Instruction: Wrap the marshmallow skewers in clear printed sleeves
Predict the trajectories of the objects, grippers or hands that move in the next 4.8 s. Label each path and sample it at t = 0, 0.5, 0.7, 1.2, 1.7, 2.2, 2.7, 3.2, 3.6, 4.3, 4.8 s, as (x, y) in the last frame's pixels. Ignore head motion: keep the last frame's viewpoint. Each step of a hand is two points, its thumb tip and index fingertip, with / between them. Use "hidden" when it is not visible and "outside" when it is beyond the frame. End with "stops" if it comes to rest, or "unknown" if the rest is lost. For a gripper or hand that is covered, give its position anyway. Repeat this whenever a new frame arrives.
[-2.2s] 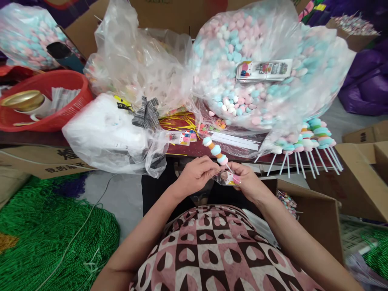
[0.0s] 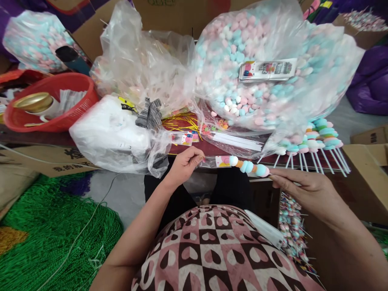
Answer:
pastel marshmallow skewer: (250, 167) (249, 164) (247, 175) (250, 173) (245, 171) (251, 168) (246, 171) (237, 172) (232, 171) (227, 157) (215, 154)
clear printed sleeve: (216, 162) (219, 160) (219, 168) (216, 165) (216, 167) (217, 164) (218, 165) (220, 169) (221, 169) (218, 148) (204, 140)
left hand: (204, 156)/(204, 161) (205, 157)/(206, 161) (206, 158)/(206, 162) (203, 157)/(205, 161) (204, 160)/(206, 162) (204, 159)/(205, 163) (205, 157)/(205, 162) (209, 162)/(209, 165) (208, 161)/(209, 165) (165, 152)/(209, 132) (212, 143)/(216, 143)
right hand: (270, 178)/(263, 171) (270, 176)/(263, 170) (269, 179)/(263, 176) (270, 178)/(266, 177) (269, 177)/(263, 175) (270, 175)/(265, 173) (265, 178)/(261, 176) (259, 178)/(253, 179) (249, 181)/(245, 180) (238, 168)/(233, 169) (226, 170)/(219, 168)

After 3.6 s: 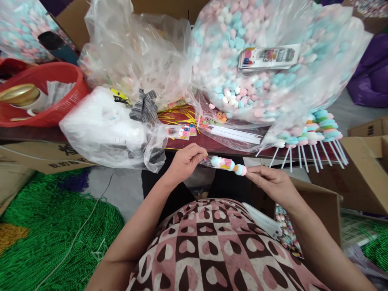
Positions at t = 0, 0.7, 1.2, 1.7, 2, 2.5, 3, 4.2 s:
pastel marshmallow skewer: (230, 165) (225, 150) (213, 148) (206, 149) (205, 145) (198, 144) (199, 148) (204, 130)
clear printed sleeve: (218, 162) (215, 140) (200, 133) (187, 126) (190, 127) (189, 133) (193, 139) (199, 122)
left hand: (206, 154)/(207, 159) (158, 144)/(206, 124) (209, 135)/(213, 136) (201, 127)/(207, 126) (212, 136)/(211, 138) (187, 132)/(195, 122) (206, 135)/(207, 136) (212, 151)/(208, 144)
right hand: (247, 174)/(243, 173) (236, 162)/(231, 163) (223, 163)/(217, 162) (217, 163)/(211, 163) (215, 160)/(208, 158) (214, 167)/(208, 167) (210, 168)/(204, 171) (216, 159)/(209, 159)

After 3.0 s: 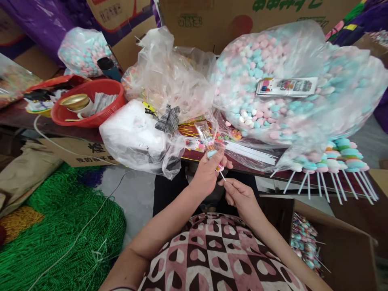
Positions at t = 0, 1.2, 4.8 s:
pastel marshmallow skewer: (216, 161) (221, 145) (215, 141)
clear printed sleeve: (211, 152) (217, 137) (215, 137)
left hand: (224, 150)/(225, 151) (228, 165)/(224, 158) (214, 152)/(212, 154)
right hand: (224, 181)/(217, 183) (230, 174)/(223, 172) unknown

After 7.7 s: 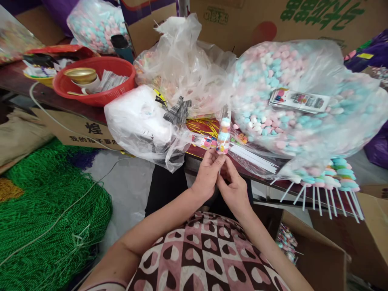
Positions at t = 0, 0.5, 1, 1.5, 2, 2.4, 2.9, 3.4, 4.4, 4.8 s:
pastel marshmallow skewer: (224, 137) (209, 149) (220, 149) (217, 143) (213, 145) (214, 144) (214, 148) (244, 161) (187, 137) (184, 135)
clear printed sleeve: (224, 132) (206, 145) (217, 145) (215, 140) (211, 142) (213, 141) (213, 144) (246, 160) (187, 134) (184, 132)
left hand: (226, 155)/(221, 153) (210, 131)/(211, 125) (223, 150)/(228, 150) (227, 156)/(228, 160) (226, 161)/(224, 169) (226, 149)/(226, 147) (228, 157)/(228, 163) (239, 175)/(234, 177) (190, 143)/(193, 152) (188, 141)/(192, 151)
right hand: (218, 173)/(222, 154) (230, 175)/(223, 168) (228, 171)/(221, 173) (230, 172)/(225, 171) (230, 172)/(225, 159) (228, 175)/(222, 162) (237, 173)/(229, 172) (235, 162)/(237, 153) (215, 131)/(216, 132) (217, 128)/(217, 130)

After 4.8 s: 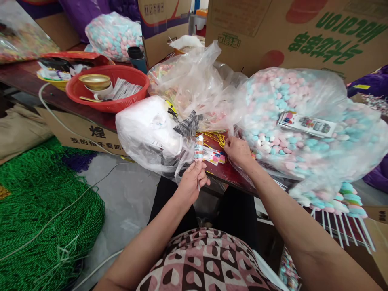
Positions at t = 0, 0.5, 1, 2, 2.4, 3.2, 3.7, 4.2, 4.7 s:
pastel marshmallow skewer: (199, 150) (200, 151) (203, 151) (222, 153) (235, 165) (228, 157) (228, 158) (241, 167) (231, 183)
clear printed sleeve: (199, 147) (200, 147) (204, 148) (223, 150) (238, 162) (230, 153) (230, 154) (240, 171) (230, 187)
gold twist tie: hidden hidden (223, 144) (213, 163) (227, 179) (224, 170) (224, 169) (249, 153) (232, 166)
left hand: (203, 157)/(205, 166) (204, 157)/(206, 166) (207, 159)/(208, 166) (222, 163)/(219, 172) (229, 176)/(225, 188) (222, 162)/(224, 178) (226, 167)/(227, 174) (232, 169)/(241, 189) (228, 171)/(230, 194)
right hand: (227, 143)/(225, 143) (227, 144)/(225, 144) (227, 142)/(228, 145) (224, 170)/(222, 171) (227, 177)/(225, 175) (228, 171)/(226, 174) (227, 173)/(226, 176) (249, 161)/(244, 164) (237, 174)/(232, 178)

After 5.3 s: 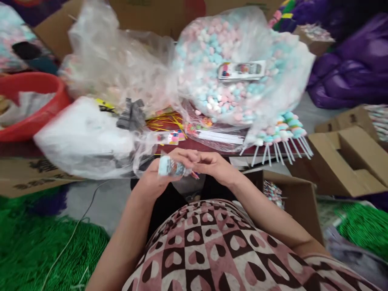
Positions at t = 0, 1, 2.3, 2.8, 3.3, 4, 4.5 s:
clear printed sleeve: (167, 138) (167, 138) (165, 134) (196, 135) (198, 159) (204, 152) (206, 155)
left hand: (186, 173)/(191, 165) (189, 150)/(194, 146) (162, 129)/(164, 133) (199, 140)/(196, 146) (193, 145)/(211, 159) (196, 151)/(192, 162) (198, 151)/(197, 159)
right hand: (190, 167)/(193, 172) (279, 187)/(280, 188) (235, 179)/(230, 177) (199, 138)/(200, 139) (207, 140)/(205, 144) (209, 147)/(212, 153) (211, 150)/(214, 156)

